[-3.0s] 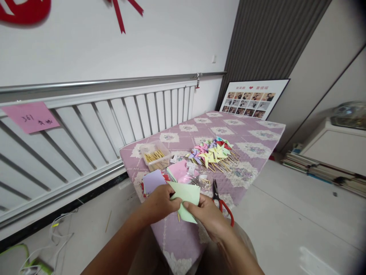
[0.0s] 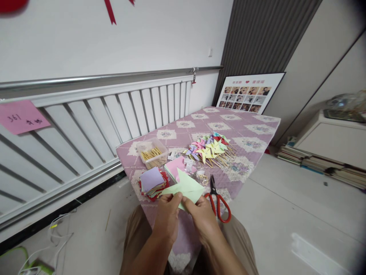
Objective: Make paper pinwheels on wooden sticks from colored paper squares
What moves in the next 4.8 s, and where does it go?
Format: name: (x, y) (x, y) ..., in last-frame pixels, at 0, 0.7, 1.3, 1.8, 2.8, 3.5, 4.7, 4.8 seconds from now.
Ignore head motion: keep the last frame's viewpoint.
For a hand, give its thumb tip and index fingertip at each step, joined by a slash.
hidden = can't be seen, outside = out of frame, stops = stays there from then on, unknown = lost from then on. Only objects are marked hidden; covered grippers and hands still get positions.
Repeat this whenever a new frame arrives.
light green paper pinwheel: (185, 189) (185, 189) (177, 186) (178, 190) (182, 190) (184, 192) (182, 203) (182, 204)
left hand: (182, 192)/(185, 192) (183, 192)/(185, 190) (176, 187)/(176, 185) (176, 188)/(178, 184) unknown
right hand: (180, 194)/(179, 190) (183, 193)/(181, 189) (193, 196)/(197, 190) (187, 207)/(183, 198) (185, 202)/(183, 208) (187, 199)/(188, 209) (203, 215)/(194, 210) (203, 217)/(191, 213)

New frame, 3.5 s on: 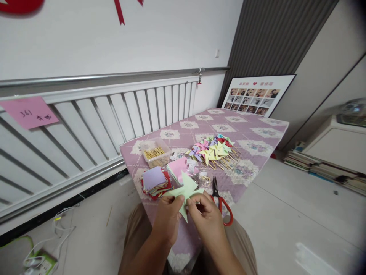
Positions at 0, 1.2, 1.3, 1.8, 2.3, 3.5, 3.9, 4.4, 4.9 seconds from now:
light green paper pinwheel: (186, 192) (184, 203) (184, 204) (188, 213) (188, 211) (190, 206) (190, 205) (193, 205) (193, 207)
left hand: (186, 195)/(188, 193) (179, 201)/(182, 202) (179, 204)/(182, 205) (178, 210)/(178, 213) (180, 209)/(175, 210) (186, 208)/(181, 210) (186, 207)/(184, 211) (189, 207)/(187, 210) (190, 209)/(194, 212)
right hand: (189, 199)/(190, 209) (205, 215)/(196, 210) (204, 218)/(193, 213) (202, 220)/(196, 217) (196, 213)/(197, 222) (194, 204)/(198, 212) (193, 203)/(198, 208) (195, 202)/(200, 177) (195, 203)/(199, 176)

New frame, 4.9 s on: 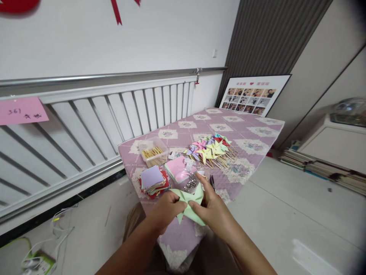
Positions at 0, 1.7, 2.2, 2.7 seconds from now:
light green paper pinwheel: (189, 204) (165, 200) stops
left hand: (187, 206)/(190, 208) (165, 198)/(164, 195) (168, 198)/(167, 197) (167, 197)/(167, 199)
right hand: (191, 200)/(196, 174) (190, 186)/(188, 189) unknown

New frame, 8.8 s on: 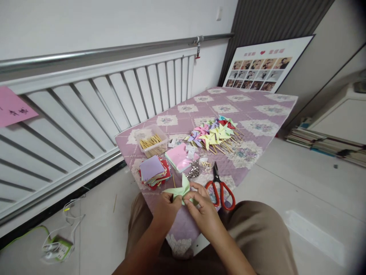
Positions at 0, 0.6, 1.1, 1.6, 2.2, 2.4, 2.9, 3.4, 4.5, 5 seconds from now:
light green paper pinwheel: (181, 190) (182, 191) (186, 195) (187, 200) (188, 200) stops
left hand: (180, 196)/(180, 204) (182, 199)/(184, 205) (181, 201)/(185, 201) (180, 205)/(184, 203) (180, 206)/(183, 206) (181, 207)/(183, 206) (179, 207)/(182, 207) (183, 206)/(187, 206) (181, 208)/(184, 208) (182, 209)/(183, 208)
right hand: (187, 199)/(184, 202) (188, 199)/(186, 203) (187, 201)/(192, 192) (185, 202)/(184, 202) stops

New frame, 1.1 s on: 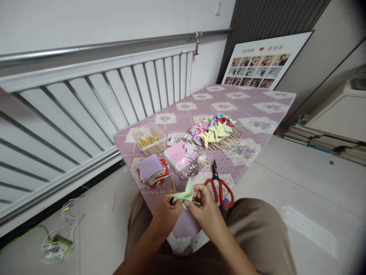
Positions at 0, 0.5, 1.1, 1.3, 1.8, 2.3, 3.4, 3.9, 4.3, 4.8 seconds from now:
light green paper pinwheel: (185, 193) (186, 198) (187, 198) (188, 199) stops
left hand: (180, 200)/(183, 199) (179, 204)/(183, 201) (179, 205)/(181, 204) (179, 205)/(182, 205) (178, 205)/(181, 205) (182, 204)/(186, 204) (180, 207)/(183, 206) (181, 208)/(182, 207) (185, 204)/(188, 206) (185, 205)/(190, 205)
right hand: (186, 199)/(191, 190) (184, 201)/(183, 200) (185, 201)/(181, 198) (185, 201)/(181, 197) (187, 202)/(182, 201) (188, 204)/(183, 200) (186, 203)/(182, 199) (185, 202)/(181, 200) (187, 201)/(184, 199) (186, 201)/(183, 196)

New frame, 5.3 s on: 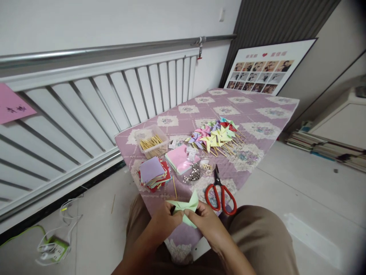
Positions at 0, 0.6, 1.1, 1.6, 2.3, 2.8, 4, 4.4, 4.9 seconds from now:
light green paper pinwheel: (187, 208) (154, 202) (163, 197) (173, 191) (182, 197) (179, 200) (175, 201) (181, 207) (188, 211)
wooden stick: (175, 188) (173, 185) (177, 188) (188, 195) (194, 200) (191, 203) (201, 205) (206, 203) (218, 215)
left hand: (184, 212)/(189, 210) (154, 201)/(154, 197) unknown
right hand: (182, 208)/(179, 203) (173, 192)/(174, 192) (179, 195)/(181, 201) (190, 199)/(189, 202) (195, 207)/(199, 214) (194, 211)/(197, 217) (203, 207)/(203, 212) (208, 202)/(206, 206) (215, 201)/(214, 207)

